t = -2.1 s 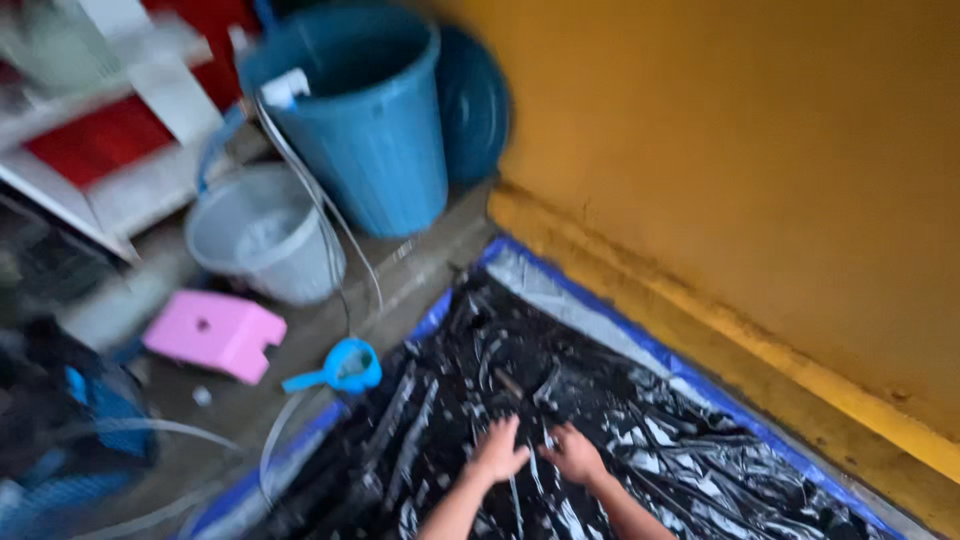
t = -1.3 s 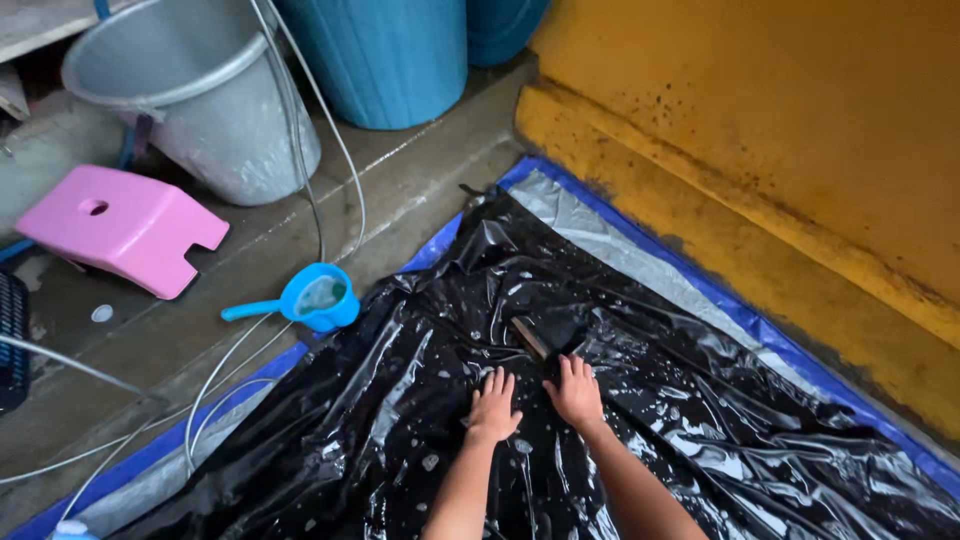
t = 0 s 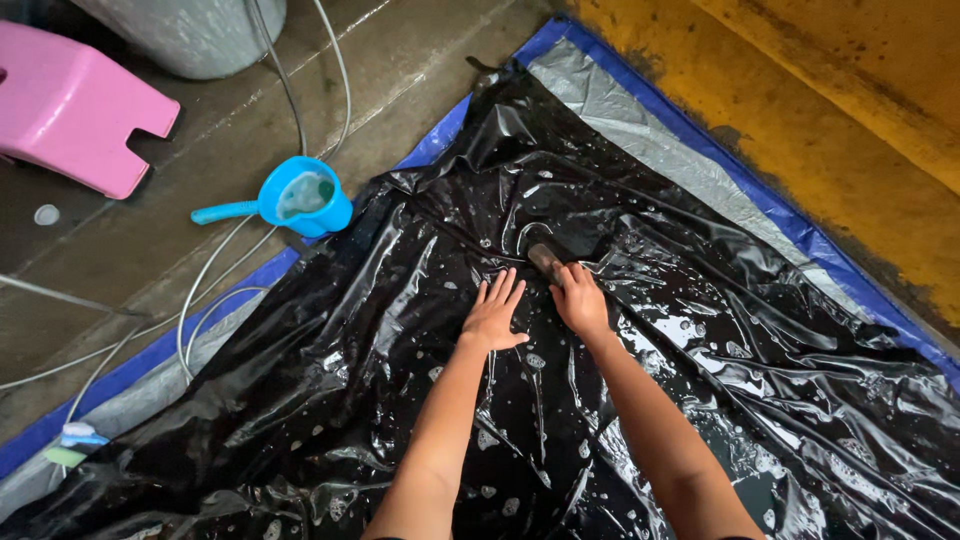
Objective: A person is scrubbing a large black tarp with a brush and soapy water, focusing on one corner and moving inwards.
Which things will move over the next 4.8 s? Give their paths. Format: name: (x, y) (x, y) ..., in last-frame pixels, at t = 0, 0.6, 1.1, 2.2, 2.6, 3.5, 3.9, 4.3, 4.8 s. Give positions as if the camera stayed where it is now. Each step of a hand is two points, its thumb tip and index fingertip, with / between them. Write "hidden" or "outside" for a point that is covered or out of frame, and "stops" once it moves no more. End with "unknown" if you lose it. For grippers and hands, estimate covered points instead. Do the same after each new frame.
dark wooden scrub brush: (549, 264) (545, 266) (544, 266) (542, 259) (540, 236) (525, 231) (515, 170) (478, 152) (508, 107)
large black tarp: (533, 353) (533, 353) (533, 353) (533, 353) (516, 324) (481, 298) (505, 256) (502, 246) (509, 221)
left hand: (532, 348)/(527, 287) (531, 360)/(526, 290) (531, 360)/(527, 291) (531, 361)/(527, 294) (503, 287)/(510, 259) (507, 252)/(492, 210) (512, 260)/(489, 214) (506, 248)/(478, 214) (499, 218)/(476, 186)
right hand: (546, 289)/(550, 263) (548, 295)/(549, 268) (548, 297)/(550, 273) (544, 284)/(538, 259) (539, 261)/(542, 230) (526, 250)/(523, 225) (510, 182)/(495, 159) (480, 168)/(465, 149) (493, 102)/(515, 127)

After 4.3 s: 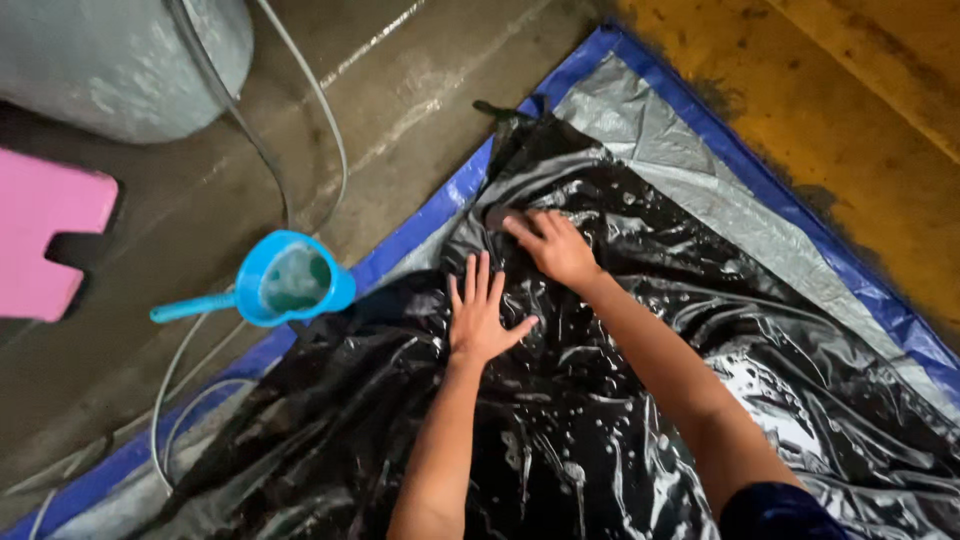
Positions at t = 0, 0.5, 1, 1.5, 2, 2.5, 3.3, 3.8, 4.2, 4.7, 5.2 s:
dark wooden scrub brush: (509, 222) (544, 156) (552, 121) (530, 160) (497, 211) (506, 194) (494, 204) (541, 142) (531, 152) (566, 122) (562, 195)
large black tarp: (547, 375) (560, 363) (561, 358) (554, 371) (563, 370) (560, 370) (560, 368) (558, 369) (558, 364) (560, 365) (565, 370)
left hand: (537, 330)/(503, 282) (530, 294)/(502, 252) (530, 291)/(509, 240) stops
right hand: (511, 242)/(492, 220) (527, 154)/(550, 178) (537, 141)/(530, 109) (515, 174)/(517, 156) (505, 232)/(484, 213) (505, 207)/(486, 184) (502, 224)/(479, 202) (527, 151)/(530, 128) (519, 170)/(504, 141) (555, 146)/(555, 112) (561, 210)/(545, 183)

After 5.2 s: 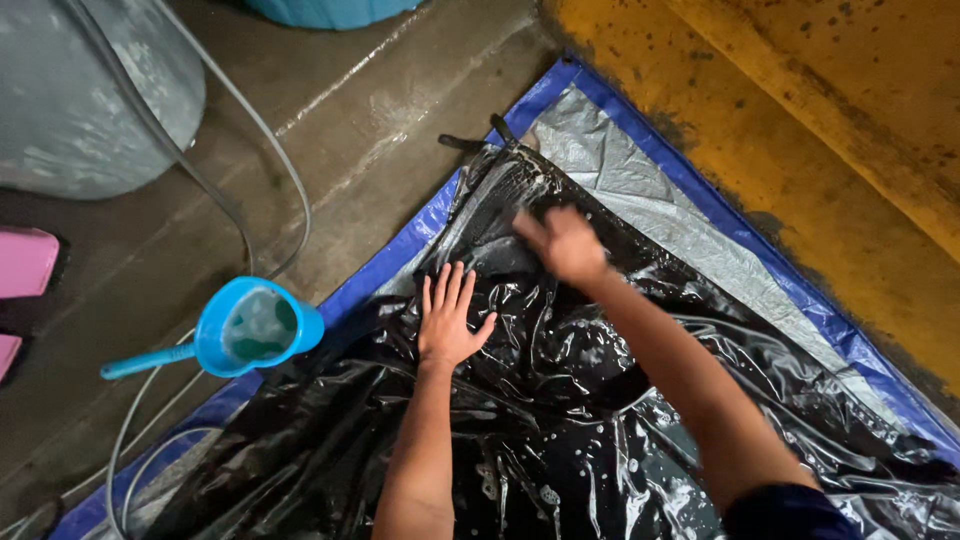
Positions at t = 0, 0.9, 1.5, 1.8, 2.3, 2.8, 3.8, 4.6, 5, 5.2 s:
dark wooden scrub brush: (528, 226) (539, 182) (449, 234) (510, 192) (495, 235) (527, 252) (498, 256) (503, 223) stops
large black tarp: (537, 402) (536, 388) (537, 363) (525, 388) (539, 402) (540, 422) (544, 423) (539, 418) (540, 406) (539, 408)
left hand: (497, 320)/(476, 276) (495, 320)/(474, 278) (493, 319)/(473, 276) (496, 320)/(475, 279) (497, 317)/(489, 286) (524, 331)/(509, 312) (524, 330)/(504, 285) stops
right hand: (528, 240)/(511, 215) (537, 208)/(528, 181) (465, 261)/(438, 235) (508, 208)/(501, 186) (498, 255)/(479, 231) (534, 285)/(523, 254) (506, 279)/(486, 256) (511, 255)/(499, 226) (511, 257)/(501, 231) (515, 261)/(501, 235)

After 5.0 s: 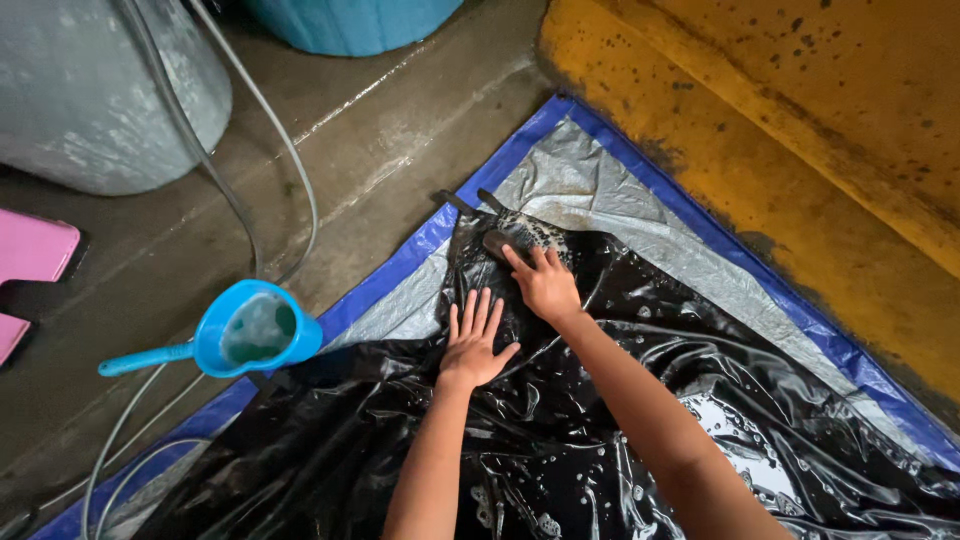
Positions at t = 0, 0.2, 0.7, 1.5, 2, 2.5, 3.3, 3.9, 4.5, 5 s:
dark wooden scrub brush: (504, 247) (503, 251) (504, 251) (509, 249) (519, 201) (501, 209) (494, 188) (491, 233) (486, 183) (475, 178)
large black tarp: (540, 432) (539, 434) (542, 418) (549, 370) (528, 397) (527, 396) (525, 401) (521, 396) (523, 405) (520, 396)
left hand: (521, 353)/(502, 310) (521, 352)/(502, 309) (530, 349)/(505, 306) (528, 317)/(512, 285) (535, 314)/(515, 275) (534, 320)/(518, 271) (521, 331)/(510, 278) (508, 336)/(499, 287) stops
right hand: (511, 278)/(501, 252) (514, 282)/(501, 256) (512, 283)/(498, 254) (520, 282)/(507, 251) (524, 230)/(517, 200) (509, 245)/(498, 211) (498, 214)/(491, 187) (503, 256)/(486, 230) (492, 208)/(482, 177) (478, 203)/(469, 174)

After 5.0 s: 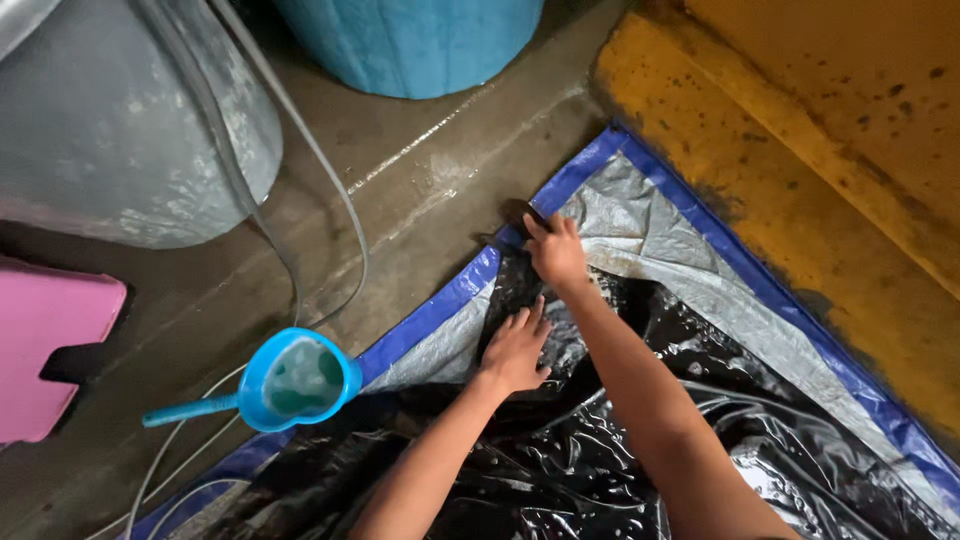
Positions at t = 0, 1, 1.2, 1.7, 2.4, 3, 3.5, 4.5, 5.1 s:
dark wooden scrub brush: (523, 218) (532, 218) (543, 271) (555, 296) (529, 274) (583, 226) (622, 254) (553, 260) (566, 225)
left hand: (548, 379)/(547, 332) (547, 381)/(544, 330) (547, 379)/(545, 331) (552, 374)/(545, 324) (523, 363)/(505, 318) (522, 351)/(521, 317) (528, 337)/(538, 308) (550, 369)/(535, 319) (544, 365)/(523, 325)
right hand: (525, 243)/(518, 214) (537, 245)/(532, 217) (552, 305)/(544, 279) (567, 330)/(548, 304) (538, 307)/(544, 271) (568, 239)/(573, 210) (607, 277)/(637, 251) (544, 286)/(557, 245) (561, 243)/(555, 218)

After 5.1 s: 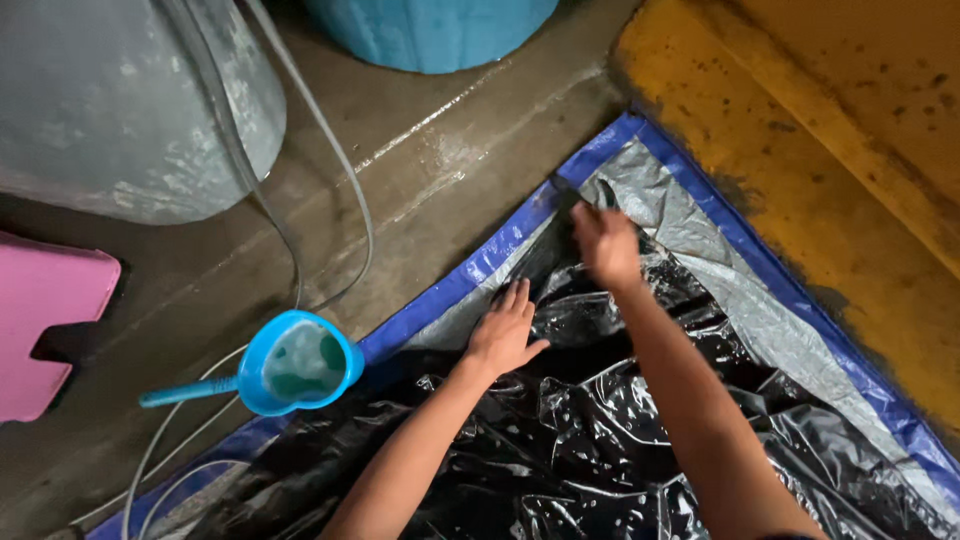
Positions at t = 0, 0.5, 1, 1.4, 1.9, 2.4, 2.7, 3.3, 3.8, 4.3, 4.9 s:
dark wooden scrub brush: (578, 210) (553, 228) (562, 234) (552, 232) (579, 198) (591, 187) (576, 192) (575, 177) (570, 159) (568, 164) (580, 162)
large black tarp: (578, 428) (575, 420) (586, 408) (589, 421) (592, 422) (592, 419) stops
left hand: (549, 353)/(529, 313) (544, 312)/(549, 284) (540, 317)/(546, 292) (529, 318)/(540, 292) (529, 320)/(538, 295) (545, 316)/(539, 294) (534, 311)/(539, 294) (531, 311)/(543, 292) (529, 312)/(543, 293) (536, 313)/(543, 294) (536, 315)/(543, 294)
right hand: (571, 229)/(566, 203) (556, 258)/(546, 232) (566, 261)/(551, 231) (561, 260)/(544, 233) (579, 223)/(573, 193) (586, 212)/(583, 183) (580, 222)/(568, 191) (570, 199)/(575, 174) (553, 185)/(564, 148) (561, 192)/(560, 162) (570, 192)/(576, 159)

